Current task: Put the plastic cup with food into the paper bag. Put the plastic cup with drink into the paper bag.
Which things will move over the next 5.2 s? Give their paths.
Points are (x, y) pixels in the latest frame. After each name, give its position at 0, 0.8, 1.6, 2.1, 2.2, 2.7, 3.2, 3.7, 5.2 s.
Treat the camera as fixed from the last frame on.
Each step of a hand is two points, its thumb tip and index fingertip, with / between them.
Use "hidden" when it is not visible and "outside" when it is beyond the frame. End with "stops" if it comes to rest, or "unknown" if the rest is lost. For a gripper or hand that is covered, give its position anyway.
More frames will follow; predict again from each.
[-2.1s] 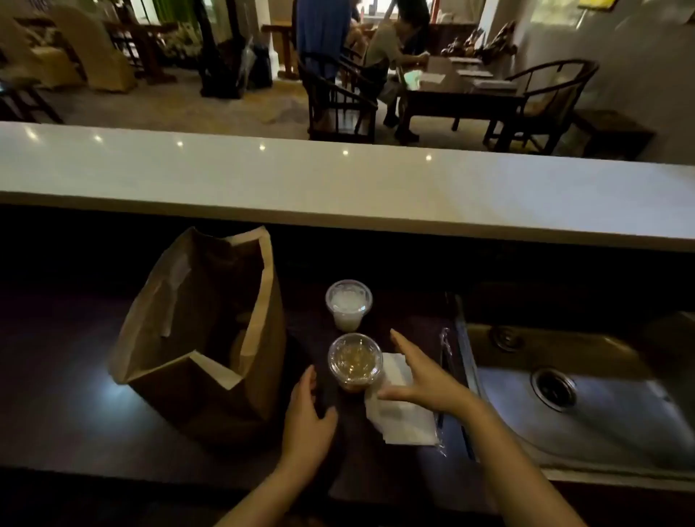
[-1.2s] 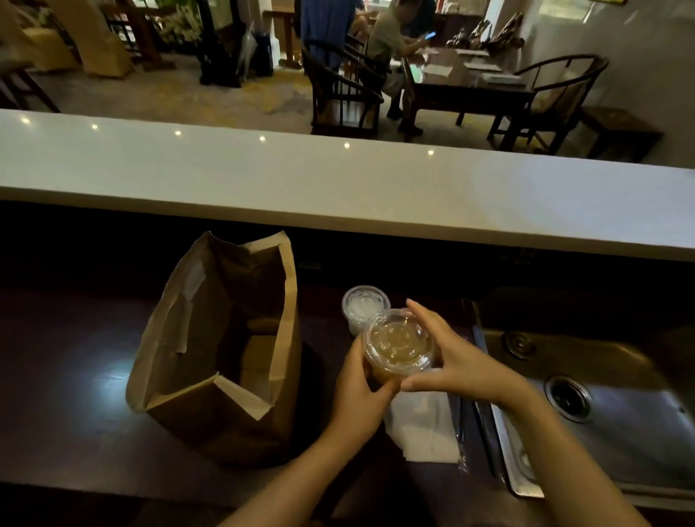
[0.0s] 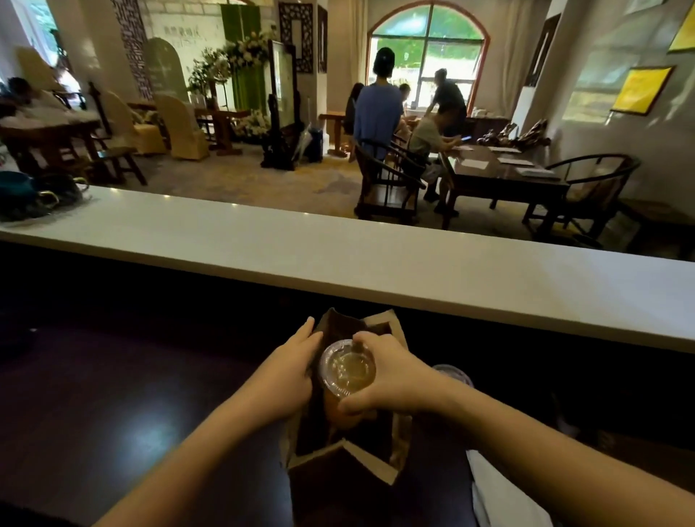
clear lidded cup with amber contents: (347, 375) (335, 420) (327, 425) (339, 421) stops
clear lidded cup with white contents: (454, 376) (454, 376) (454, 376) (454, 376) (454, 376) (454, 376) (459, 394) (474, 390) (353, 412)
brown paper bag: (347, 424) (355, 425) (361, 417) (351, 419) (350, 419) (344, 428) stops
left hand: (318, 363)/(332, 320) (293, 363)/(308, 319) (306, 373)/(319, 318) (303, 363)/(312, 311) (310, 364)/(319, 310) (581, 462)/(537, 387) (463, 428)/(423, 383) (471, 414)/(448, 381) (335, 499)/(344, 480)
right hand: (335, 409)/(347, 331) (332, 448)/(341, 385) (322, 462)/(331, 387) (386, 416)/(359, 350) (390, 405)/(363, 340) (509, 409)/(496, 360) (465, 425)/(477, 379) (476, 415)/(475, 374) (337, 447)/(357, 357)

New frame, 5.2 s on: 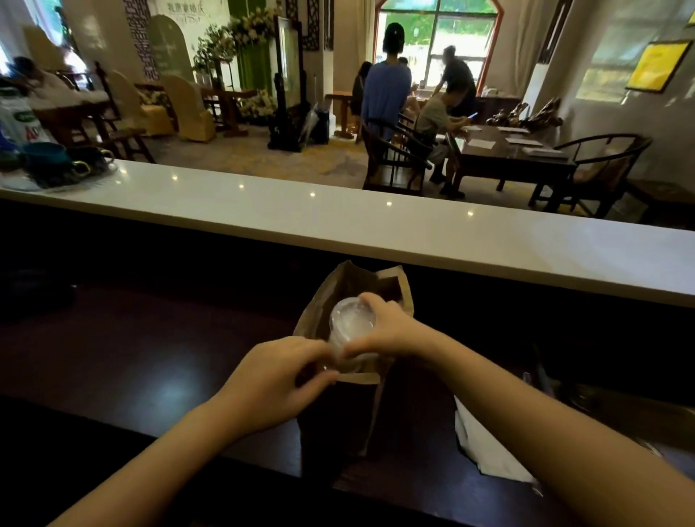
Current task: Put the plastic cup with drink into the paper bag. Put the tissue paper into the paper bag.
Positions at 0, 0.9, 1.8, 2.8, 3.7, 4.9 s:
clear lidded cup with white contents: (352, 325) (330, 400) (329, 400) (330, 390) hidden hidden
white tissue paper: (486, 448) (486, 448) (486, 448) (486, 448) (496, 430) (443, 280)
brown paper bag: (347, 369) (353, 355) (351, 346) (352, 339) (423, 364) (423, 364)
left hand: (337, 371)/(343, 362) (327, 399)/(312, 325) (333, 383)/(309, 325) (329, 386)/(313, 317) (481, 392)/(477, 378) (439, 269)/(426, 264)
right hand: (339, 353)/(357, 291) (343, 413)/(325, 362) (334, 424)/(322, 373) (348, 405)/(332, 341) (519, 412)/(518, 388) (461, 250)/(448, 249)

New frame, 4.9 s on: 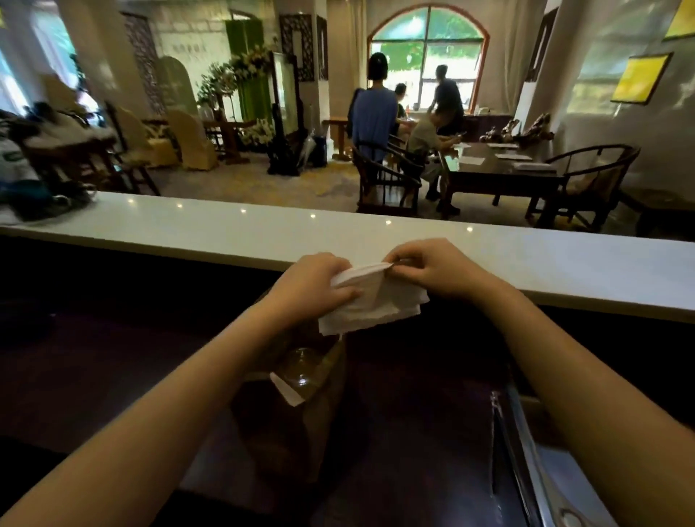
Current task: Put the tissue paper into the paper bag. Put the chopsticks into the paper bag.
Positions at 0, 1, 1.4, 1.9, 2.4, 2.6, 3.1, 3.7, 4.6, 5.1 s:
white tissue paper: (371, 299) (290, 356) (276, 394) (278, 389) (291, 374) stops
dark chopsticks in clear wrapper: (503, 454) (503, 454) (503, 454) (503, 454) (503, 454) (503, 454) (498, 446) (490, 442) (425, 265) (278, 235)
brown paper bag: (293, 397) (280, 377) (280, 374) (291, 372) (284, 366) (284, 366) (284, 366) (284, 366) (284, 366) (292, 378)
left hand: (363, 288)/(354, 283) (263, 342)/(268, 304) (247, 381)/(246, 304) (254, 390)/(256, 301) (325, 320)/(316, 273) (445, 337)/(438, 307) (478, 455)/(476, 441) (484, 416)/(491, 421) (411, 291)/(421, 276) (249, 348)/(256, 309)
right hand: (388, 268)/(377, 267) (288, 329)/(283, 332) (288, 369)/(278, 363) (287, 385)/(271, 341) (379, 305)/(370, 287) (480, 368)/(479, 364) (487, 458)/(515, 444) (485, 464)/(484, 451) (406, 268)/(403, 266) (272, 245)/(268, 239)

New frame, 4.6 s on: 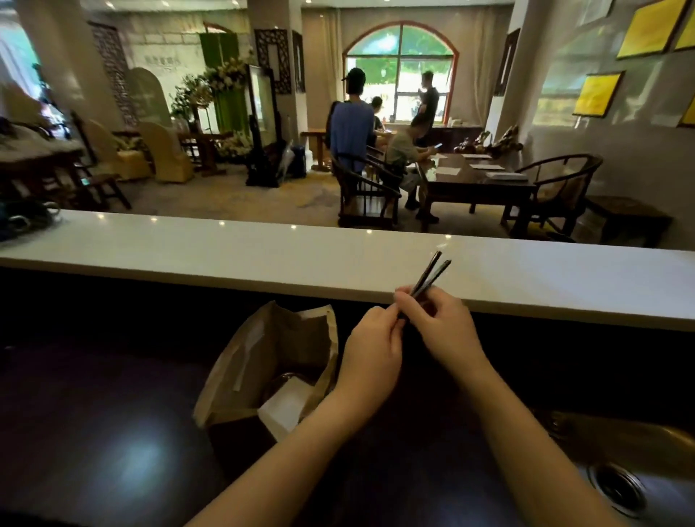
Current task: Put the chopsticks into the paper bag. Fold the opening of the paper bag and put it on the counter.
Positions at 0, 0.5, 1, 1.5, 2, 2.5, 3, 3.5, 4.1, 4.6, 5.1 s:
dark chopsticks in clear wrapper: (418, 291) (264, 266) (249, 402) (279, 412) (289, 397) (289, 397) hidden hidden hidden hidden hidden
brown paper bag: (269, 389) (278, 410) (282, 412) (296, 411) (283, 408) (277, 402) (320, 420) (321, 417) (320, 427) (356, 415) (368, 429)
left hand: (402, 315)/(412, 299) (231, 383)/(237, 338) (223, 382)/(231, 338) (235, 401)/(244, 341) (271, 416)/(257, 349) (326, 447)/(239, 414) (267, 433)/(265, 409) (268, 421)/(264, 410) (259, 379)/(258, 378) (307, 344)/(307, 342) (329, 339)/(331, 325)
right hand: (396, 291)/(394, 289) (253, 273)/(249, 267) (270, 401)/(262, 403) (283, 424)/(263, 398) (307, 344)/(295, 318) (311, 348)/(301, 328) (386, 404)/(379, 383) (376, 399)/(368, 388) (361, 372)/(357, 367) (406, 351)/(406, 334) (425, 367)/(416, 360)

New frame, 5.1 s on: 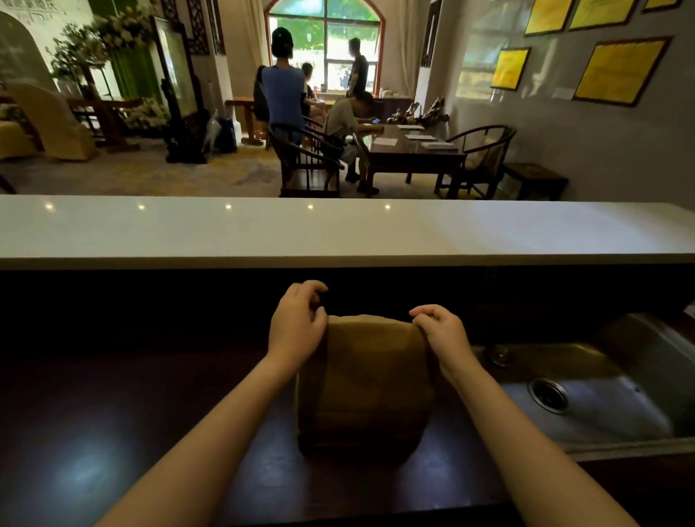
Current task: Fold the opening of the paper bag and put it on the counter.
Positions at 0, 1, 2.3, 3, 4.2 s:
brown paper bag: (364, 384) (360, 389) (362, 367) (373, 171) (377, 178)
left hand: (325, 303)/(326, 289) (320, 332)/(317, 350) (305, 299)/(313, 316) (321, 87)/(331, 98) (334, 105)/(341, 121)
right hand: (415, 318)/(406, 313) (410, 321)/(418, 341) (420, 293)/(412, 320) (430, 78)/(416, 107) (421, 108)/(415, 132)

